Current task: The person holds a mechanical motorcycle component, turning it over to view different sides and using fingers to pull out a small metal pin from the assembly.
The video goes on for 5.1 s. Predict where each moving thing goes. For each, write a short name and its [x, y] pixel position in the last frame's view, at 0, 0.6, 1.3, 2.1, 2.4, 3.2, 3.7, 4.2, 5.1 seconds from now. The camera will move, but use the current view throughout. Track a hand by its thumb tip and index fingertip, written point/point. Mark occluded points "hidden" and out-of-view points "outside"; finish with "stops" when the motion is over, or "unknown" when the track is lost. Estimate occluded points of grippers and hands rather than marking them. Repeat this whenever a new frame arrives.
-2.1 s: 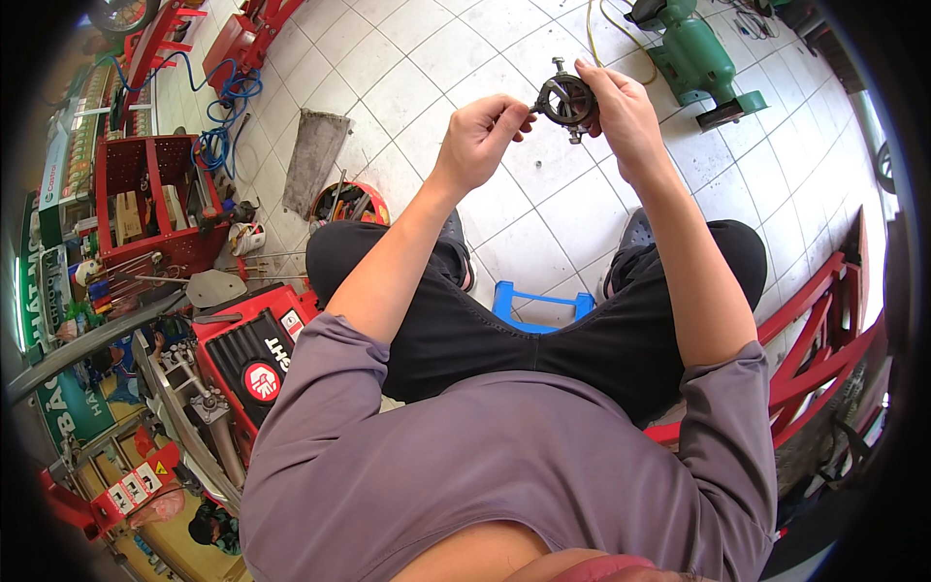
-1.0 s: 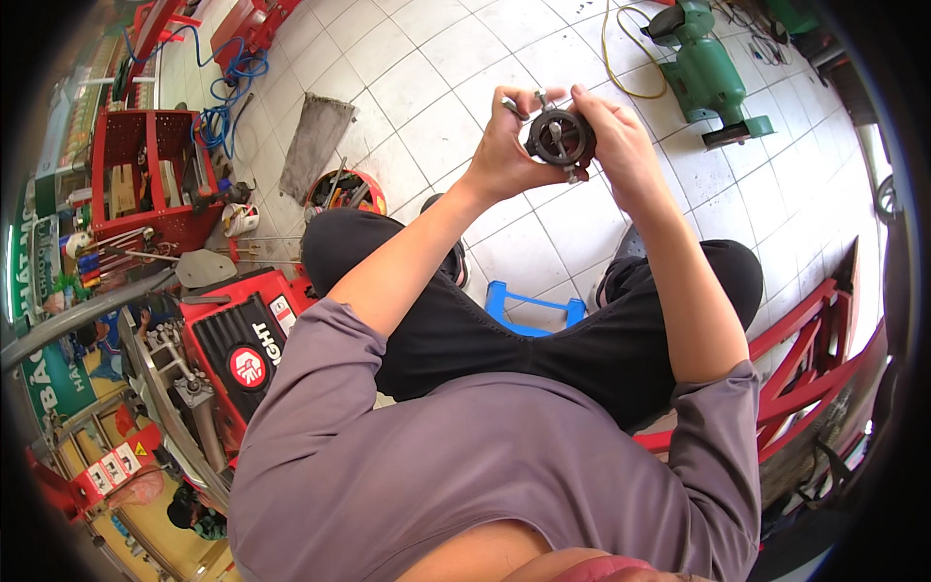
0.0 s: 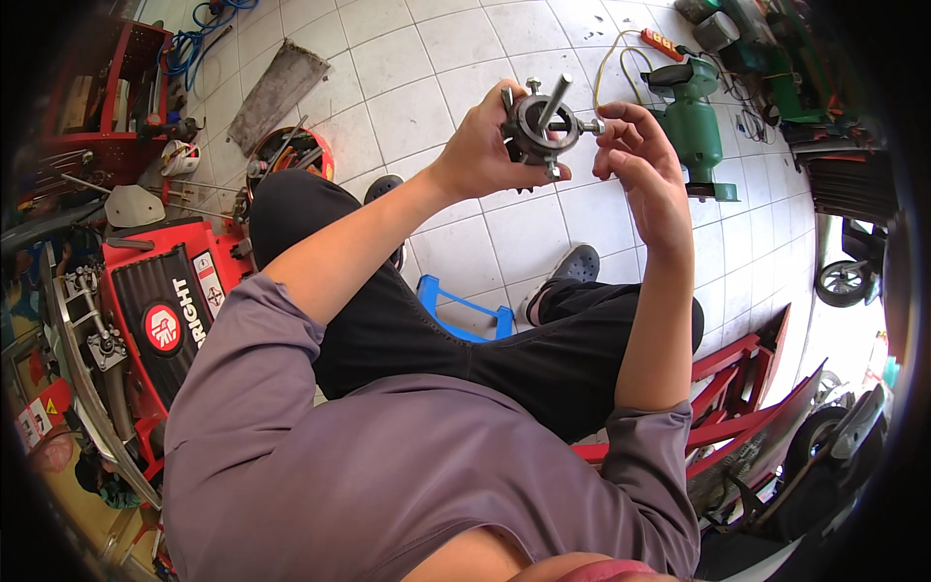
small steel hex bolt: [553, 169] [533, 124] [536, 126] [532, 118] [532, 118] [534, 122] [531, 118] stops
left hand: [552, 179]/[534, 118] [551, 130]/[555, 152] [560, 141]/[541, 114] [557, 135]/[540, 114] [557, 137]/[539, 113] [559, 136]/[540, 114] [557, 136]/[541, 113] [555, 135]/[539, 112] [552, 130]/[537, 114]
right hand: [619, 121]/[598, 129] [596, 122]/[582, 137] [595, 123]/[590, 125] [590, 139]/[594, 109] [593, 124]/[587, 114] [584, 141]/[587, 117] [597, 120]/[590, 119] [595, 135]/[596, 110] [595, 128]/[588, 129]

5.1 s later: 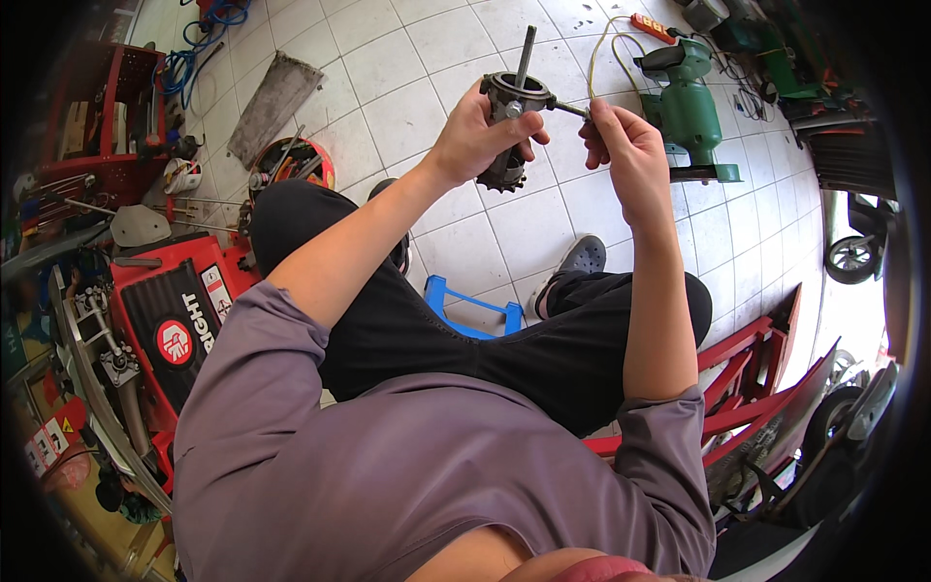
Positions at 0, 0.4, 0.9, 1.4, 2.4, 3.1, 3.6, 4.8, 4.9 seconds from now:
dark metal cylindrical assembly with sprocket and shaft: [511, 124] [509, 124] [510, 124] [512, 124] [516, 131] [515, 132] [515, 131] [517, 122] [522, 108]
small steel hex bolt: [573, 111] [571, 110] [573, 108] [569, 111] [572, 121] [573, 124] [575, 122] [593, 114] [583, 121]
small steel hex bolt: [514, 109] [512, 110] [511, 110] [516, 112] [518, 123] [520, 125] [522, 123] [534, 117] [542, 128]
left hand: [539, 121]/[526, 107] [535, 112]/[542, 131] [534, 115]/[539, 126] [543, 123]/[529, 104] [543, 136]/[530, 112] [545, 142]/[529, 114] [545, 138]/[531, 112] [555, 134]/[518, 105] [554, 138]/[504, 97]
right hand: [584, 115]/[579, 117] [583, 117]/[579, 115] [579, 115]/[578, 105] [580, 120]/[576, 114] [581, 112]/[570, 131] [586, 105]/[566, 135] [578, 114]/[569, 139] [588, 119]/[586, 120] [578, 126]/[575, 131]

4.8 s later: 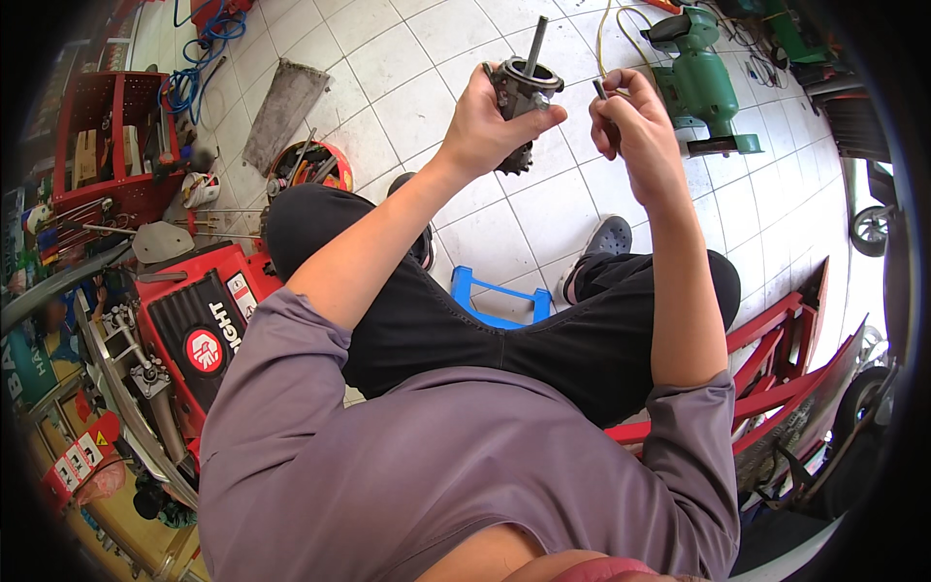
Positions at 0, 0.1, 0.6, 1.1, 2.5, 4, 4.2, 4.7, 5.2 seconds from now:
dark metal cylindrical assembly with sprocket and shaft: [522, 106] [526, 91] [529, 80] [530, 84] [523, 78] stops
small steel hex bolt: [487, 70] [483, 68] [482, 63] [481, 67] [473, 62] [464, 61] [459, 67] [468, 65] [466, 63]
small steel hex bolt: [599, 90] [590, 99] hidden hidden hidden hidden [573, 114] [581, 126] [588, 117]
small steel hex bolt: [540, 99] [549, 109] [550, 111] [553, 113] [554, 109] stops
left hand: [562, 115]/[522, 88] [563, 119]/[506, 81] [548, 110]/[492, 75] [549, 111]/[494, 76] [549, 107]/[488, 68] [545, 103]/[476, 65] [536, 99]/[472, 68] [546, 106]/[486, 77] [551, 104]/[484, 71]
right hand: [594, 97]/[594, 97] [585, 104]/[583, 110] [550, 112]/[559, 124] [552, 112]/[550, 118] [570, 96]/[556, 112] [553, 104]/[536, 116] [545, 111]/[541, 115] [542, 122]/[559, 109] [553, 104]/[555, 106]

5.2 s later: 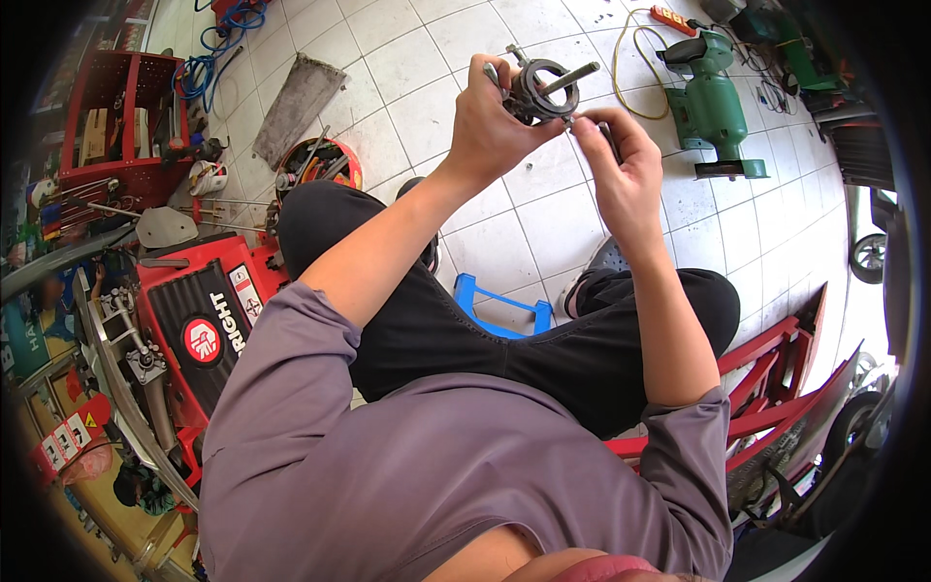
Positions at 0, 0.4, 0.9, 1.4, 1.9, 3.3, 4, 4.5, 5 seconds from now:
dark metal cylindrical assembly with sprocket and shaft: [543, 92] [541, 90] [537, 100] [537, 100] [538, 99] [563, 136] [556, 117] stops
small steel hex bolt: [492, 74] [487, 73] [474, 81] [475, 81] [477, 78] [522, 99] [488, 83] [499, 86] [498, 84]
small steel hex bolt: [607, 137] [592, 146] [582, 156] hidden hidden [635, 140] [639, 135] stops
small steel hex bolt: [570, 122] [570, 126] [562, 132] [558, 140] [558, 141] [607, 123] [602, 127] stops
left hand: [571, 121]/[508, 83] [561, 117]/[501, 78] [542, 106]/[491, 76] [547, 106]/[489, 75] [550, 108]/[491, 73] [570, 149]/[554, 116] [565, 135]/[511, 99] stops
right hand: [575, 122]/[575, 123] [582, 118]/[559, 143] [584, 120]/[547, 153] [577, 127]/[547, 150] [570, 132]/[552, 148] [599, 132]/[608, 119] [613, 125]/[604, 136] stops

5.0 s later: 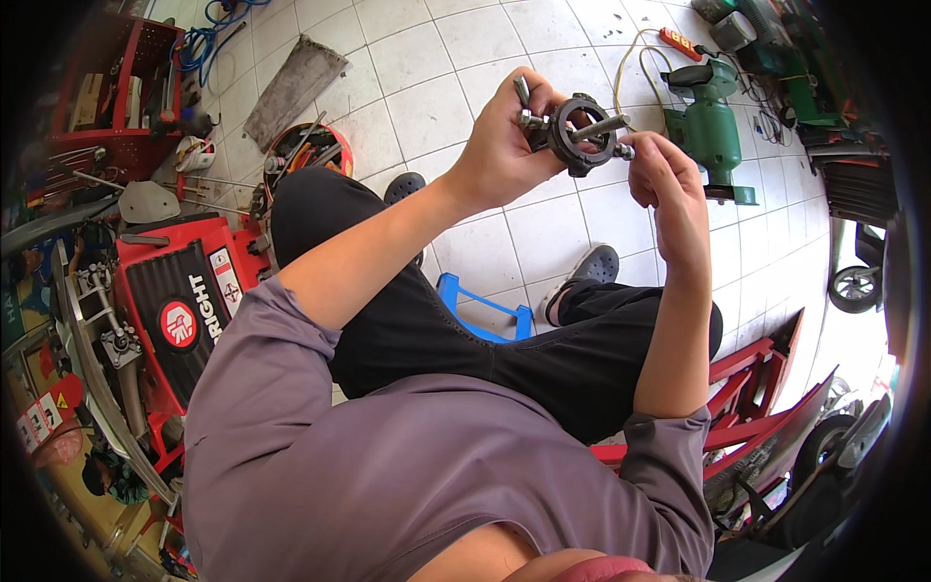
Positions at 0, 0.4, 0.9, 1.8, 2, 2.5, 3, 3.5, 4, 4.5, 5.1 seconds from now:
small steel hex bolt: [652, 153] [649, 152] [646, 151] [645, 151] [639, 165] [644, 149] [634, 166] [635, 158] [636, 150] [628, 147] [629, 144]
right hand: [626, 153]/[620, 150] [626, 148]/[614, 154] [625, 157]/[617, 145] [629, 144]/[607, 152] [629, 144]/[609, 154] [628, 149]/[607, 146] [627, 145]/[610, 160] [619, 150]/[607, 165] [623, 144]/[607, 162] [628, 136]/[614, 161] [618, 136]/[613, 174]

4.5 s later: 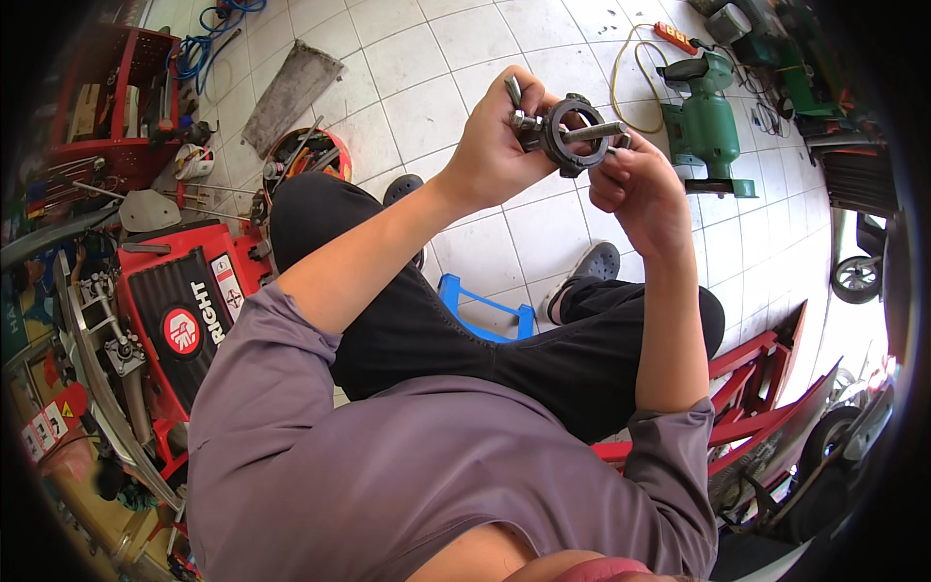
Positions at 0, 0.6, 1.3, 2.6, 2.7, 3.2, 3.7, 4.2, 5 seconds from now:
dark metal cylindrical assembly with sprocket and shaft: [570, 134] [571, 138] [566, 131] [566, 132] [565, 131] [562, 126] [562, 126] [554, 128] [581, 161]
small steel hex bolt: [514, 92] [517, 96] [512, 92] [512, 91] [511, 90] [505, 83] [506, 82] [504, 79] [557, 119]
small steel hex bolt: [611, 153] [610, 162] hidden hidden hidden [605, 145] [610, 150] [614, 120] [602, 129]
left hand: [576, 148]/[531, 110] [576, 155]/[535, 116] [574, 146]/[528, 110] [573, 147]/[528, 108] [575, 146]/[528, 106] [574, 139]/[525, 103] [575, 138]/[526, 101] [560, 127]/[521, 97] [574, 176]/[560, 137]
right hand: [622, 132]/[609, 157] [612, 132]/[609, 171] [612, 129]/[602, 149] [606, 151]/[604, 154] [603, 153]/[605, 151] [603, 144]/[600, 166] [593, 152]/[614, 153] [625, 121]/[606, 137] [610, 134]/[595, 138]

